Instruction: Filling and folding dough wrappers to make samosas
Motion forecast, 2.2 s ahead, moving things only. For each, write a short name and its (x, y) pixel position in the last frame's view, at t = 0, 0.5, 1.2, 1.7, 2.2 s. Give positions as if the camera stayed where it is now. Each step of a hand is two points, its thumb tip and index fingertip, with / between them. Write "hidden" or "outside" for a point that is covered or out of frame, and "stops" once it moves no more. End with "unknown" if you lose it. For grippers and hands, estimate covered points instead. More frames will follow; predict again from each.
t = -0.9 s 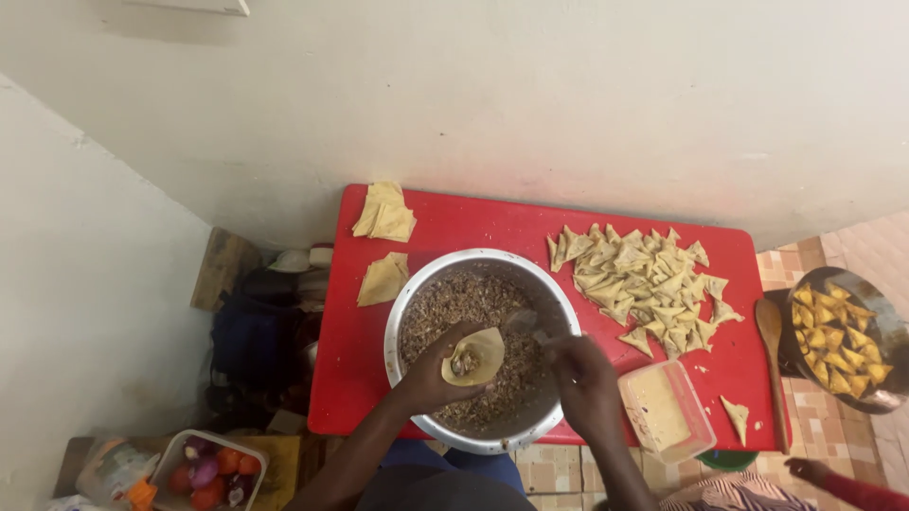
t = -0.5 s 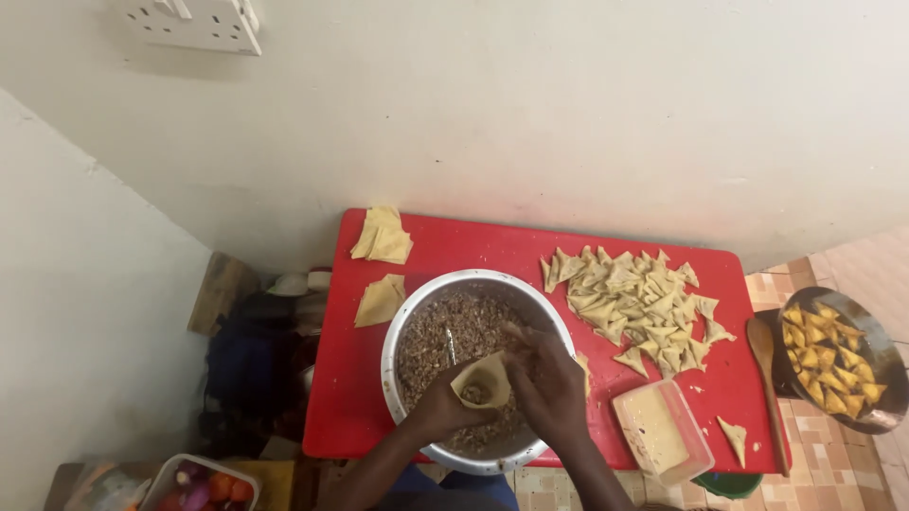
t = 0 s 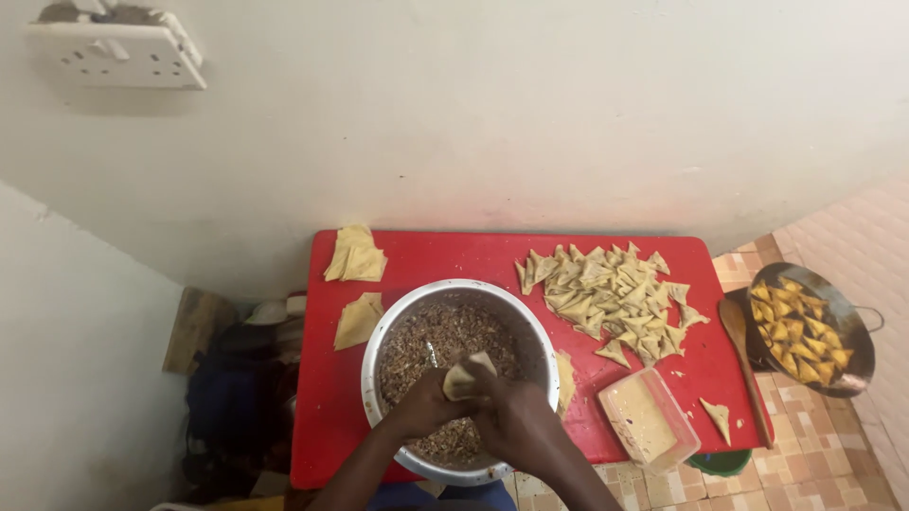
cone-folded samosa wrapper with filling: (467, 376) (488, 405) (563, 386) (557, 381) (567, 399)
left hand: (484, 406)/(483, 401) (503, 443)/(529, 401) (564, 387)/(561, 372) (563, 395)/(567, 378) (566, 412)/(566, 381)
right hand: (485, 410)/(460, 357) (511, 407)/(495, 395) (644, 478)/(646, 452) (636, 445)/(664, 448) (580, 422)/(588, 394)

